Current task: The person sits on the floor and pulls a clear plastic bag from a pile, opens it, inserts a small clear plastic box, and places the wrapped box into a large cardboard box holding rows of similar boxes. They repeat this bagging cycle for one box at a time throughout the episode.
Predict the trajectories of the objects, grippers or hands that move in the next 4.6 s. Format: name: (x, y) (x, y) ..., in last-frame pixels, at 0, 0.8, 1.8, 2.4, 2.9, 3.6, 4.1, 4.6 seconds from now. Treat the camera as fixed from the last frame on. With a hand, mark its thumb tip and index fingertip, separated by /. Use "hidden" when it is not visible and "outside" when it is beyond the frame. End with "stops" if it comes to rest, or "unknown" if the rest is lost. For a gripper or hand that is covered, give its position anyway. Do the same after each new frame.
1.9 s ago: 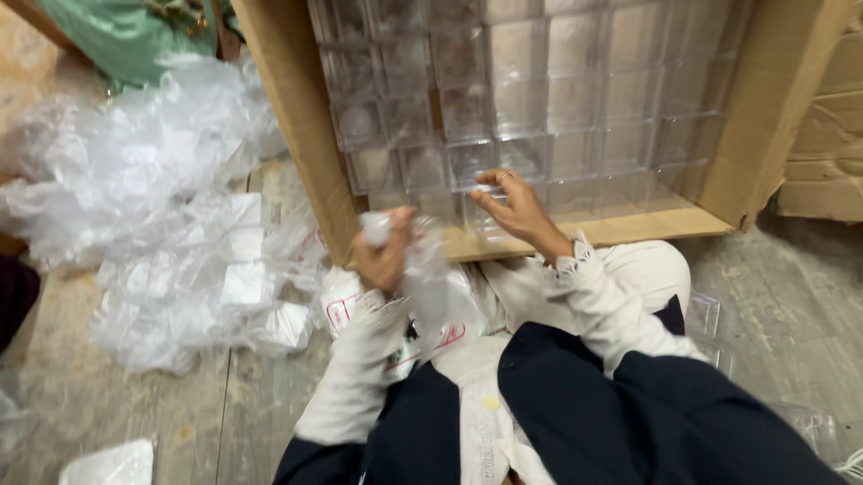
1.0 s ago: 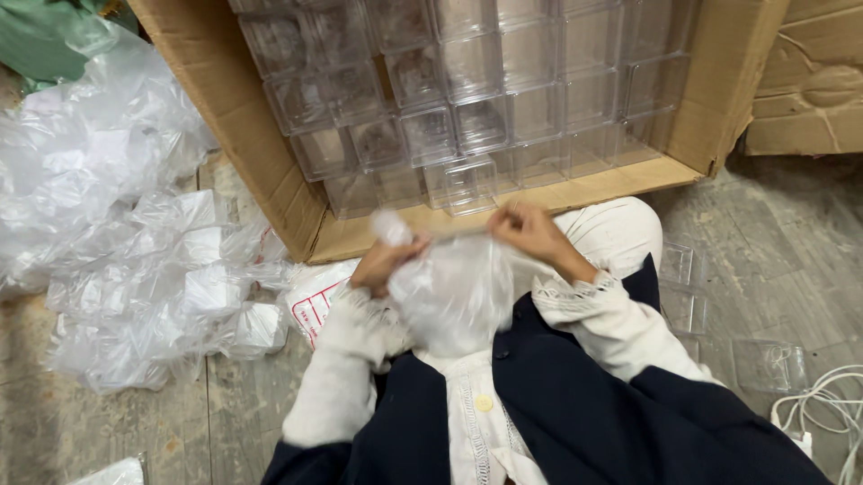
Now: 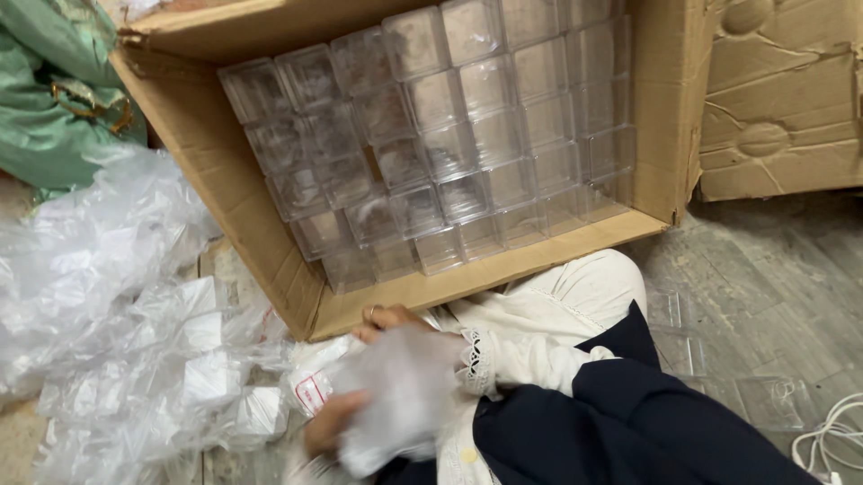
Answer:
bunch of clear plastic bags: (364, 451) hidden (370, 156) (402, 264) (409, 109) (395, 277) (377, 288) (389, 329)
clear plastic bag: (402, 384) (178, 302) hidden hidden hidden hidden hidden hidden
small clear plastic box: (398, 391) (179, 302) hidden hidden hidden hidden hidden hidden
left hand: (351, 383)/(361, 385) (208, 296)/(202, 302) (404, 162)/(383, 164) (419, 271)/(393, 266) (434, 112)/(406, 114) (424, 278)/(399, 280) (407, 280)/(390, 274) (422, 318)/(416, 307)
right hand: (364, 328)/(381, 328) (497, 178)/(505, 175) unknown

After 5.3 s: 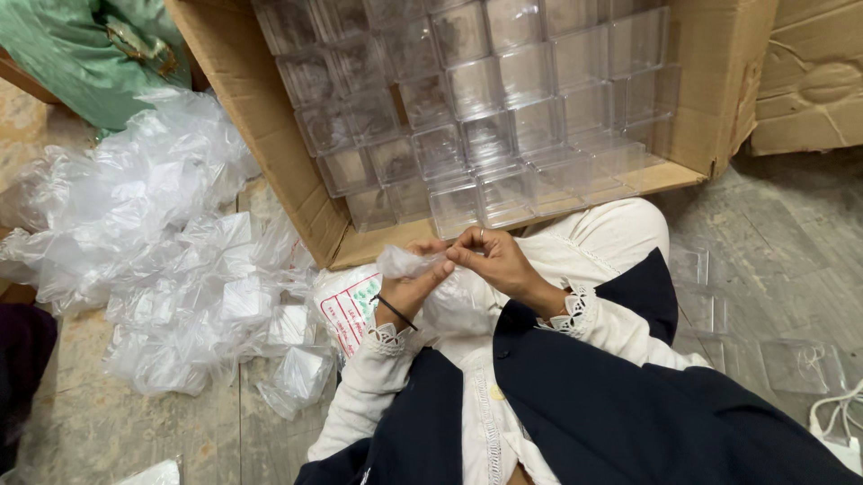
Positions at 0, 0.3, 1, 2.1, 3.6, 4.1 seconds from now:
bunch of clear plastic bags: (402, 264) (403, 260) (380, 242) (427, 269) (399, 338) (262, 344)
clear plastic bag: (456, 296) (463, 301) (450, 281) (462, 291) (441, 301) (204, 294)
small clear plastic box: (456, 210) (456, 210) (456, 210) (456, 210) (432, 299) (202, 293)
left hand: (447, 256)/(434, 258) (440, 247)/(438, 261) (417, 223)/(417, 239) (448, 249)/(446, 268) (387, 297)/(403, 308) (209, 277)/(195, 304)
right hand: (454, 254)/(453, 256) (461, 253)/(459, 256) (574, 478)/(505, 476) (473, 239)/(471, 244) (385, 270)/(389, 266) (413, 252)/(418, 250)

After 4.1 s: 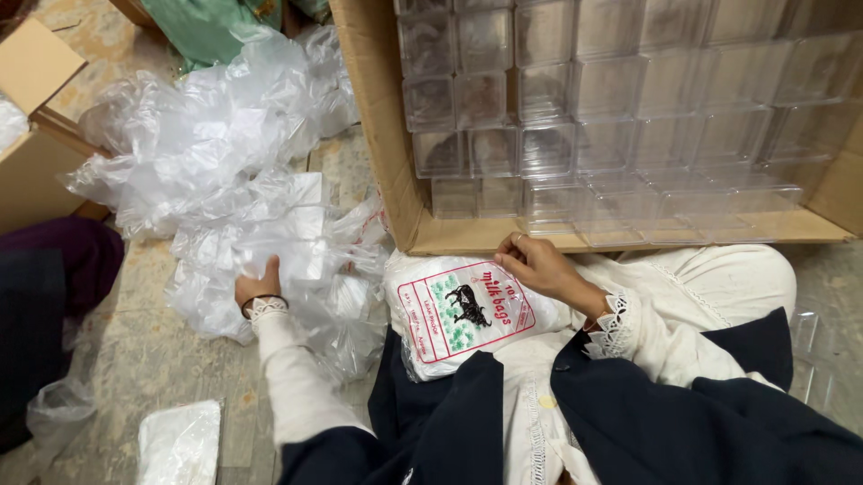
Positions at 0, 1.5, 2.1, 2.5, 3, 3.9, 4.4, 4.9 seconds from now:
bunch of clear plastic bags: (317, 317) (460, 242) (468, 239) (477, 240) (496, 255) (529, 200) (533, 223) (511, 336)
clear plastic bag: hidden (519, 262) (523, 287) (537, 282) (542, 304) (568, 265) (585, 284) (520, 238)
small clear plastic box: hidden (573, 211) (573, 211) (573, 211) (573, 211) (583, 250) (586, 265) (517, 243)
left hand: (279, 240)/(259, 264) (485, 218)/(486, 235) (495, 221)/(492, 240) (511, 225)/(498, 243) (545, 254)/(534, 254) (549, 228)/(544, 223) (570, 216)/(551, 221) (488, 293)/(496, 270)
right hand: (496, 258)/(500, 257) (536, 287)/(548, 260) (557, 261)/(560, 260) (582, 214)/(570, 202) (559, 246)/(553, 243) (634, 214)/(635, 207) (617, 239)/(613, 246) (519, 270)/(519, 272)

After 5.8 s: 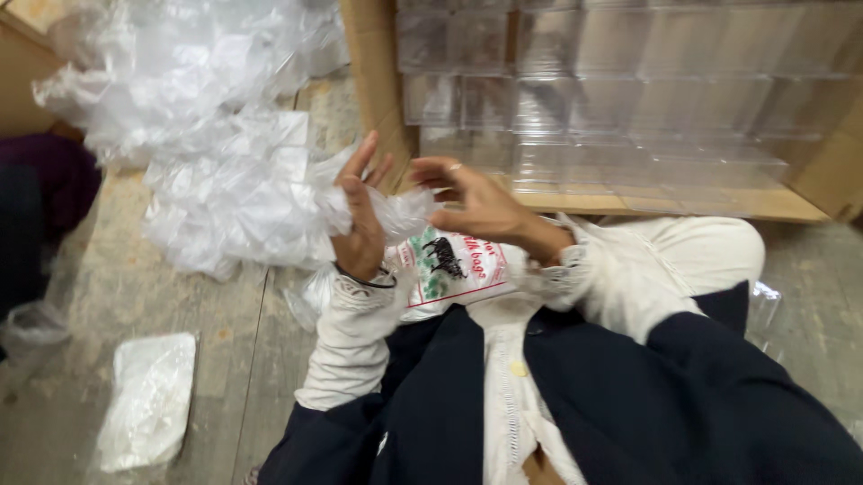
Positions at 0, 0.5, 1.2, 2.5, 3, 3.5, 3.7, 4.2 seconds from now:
bunch of clear plastic bags: (384, 212) (449, 209) (466, 220) (491, 207) (576, 161) (534, 215) (471, 308) (338, 324)
clear plastic bag: hidden hidden (511, 259) (550, 272) (609, 222) (555, 273) (521, 287) (320, 259)
small clear plastic box: hidden hidden (602, 172) (602, 172) (620, 198) (560, 269) (524, 287) (320, 261)
left hand: (346, 183)/(362, 150) (462, 181)/(475, 167) (512, 212)/(506, 211) (526, 227)/(535, 241) (608, 152)/(614, 143) (549, 232)/(563, 246) (473, 274)/(475, 285) (329, 249)/(316, 277)
right hand: (433, 213)/(428, 181) (499, 208)/(498, 193) (537, 214)/(528, 205) (609, 242)/(606, 237) (671, 182)/(668, 187) (610, 210)/(606, 212) (568, 218)/(586, 207) (555, 197)/(607, 146)

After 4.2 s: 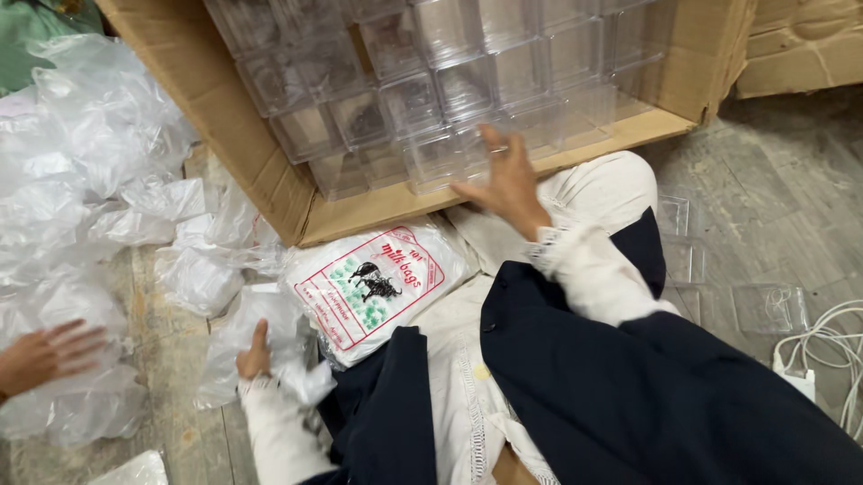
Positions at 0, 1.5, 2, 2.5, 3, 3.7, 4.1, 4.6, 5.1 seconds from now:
bunch of clear plastic bags: (305, 380) (354, 225) (404, 166) (398, 309) (382, 275) (346, 198) (362, 192) (364, 193) (357, 217)
clear plastic bag: hidden (453, 272) (466, 196) (431, 259) hidden hidden hidden hidden hidden
small clear plastic box: (483, 151) (466, 165) (463, 170) (432, 266) hidden hidden hidden hidden hidden
clear plastic bag: hidden hidden hidden hidden hidden hidden (430, 219) (438, 244) (428, 242)
left hand: (268, 310)/(267, 342) (388, 232)/(398, 236) (432, 149)/(435, 159) (403, 250)/(413, 273) (261, 272)/(256, 269) (328, 181)/(342, 132) (367, 165)/(391, 188) (390, 180)/(399, 181) (397, 198)/(394, 195)
right hand: (462, 186)/(489, 124) (483, 210)/(481, 208) (490, 138)/(494, 157) (410, 197)/(406, 197) (441, 221)/(448, 219) (402, 229)/(387, 179) (432, 177)/(429, 172) (441, 182)/(440, 164) (424, 188)/(422, 188)

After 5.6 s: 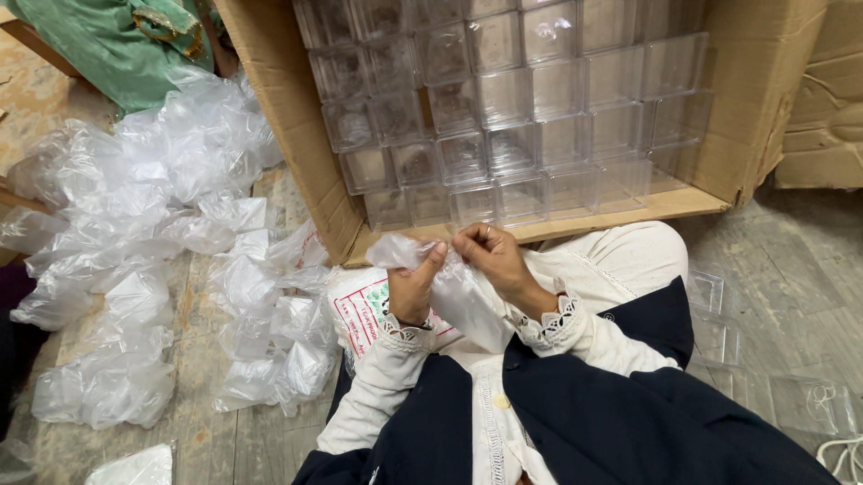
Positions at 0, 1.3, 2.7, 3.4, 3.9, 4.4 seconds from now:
bunch of clear plastic bags: (394, 251) (391, 232) (340, 352) (310, 252) (352, 256) (360, 248)
clear plastic bag: (465, 299) (458, 299) (306, 283) hidden hidden hidden
small clear plastic box: (473, 206) (473, 206) (303, 285) hidden hidden hidden
clear plastic bag: hidden hidden hidden hidden (410, 270) (434, 295)
left hand: (440, 249)/(433, 243) (416, 241)/(424, 241) (293, 290)/(327, 299) (317, 238)/(319, 218) (363, 233)/(383, 225) (396, 237)/(400, 245)
right hand: (459, 242)/(457, 245) (496, 230)/(493, 221) (376, 274)/(380, 269) (365, 258)/(359, 232) (411, 223)/(408, 221) (423, 233)/(426, 240)

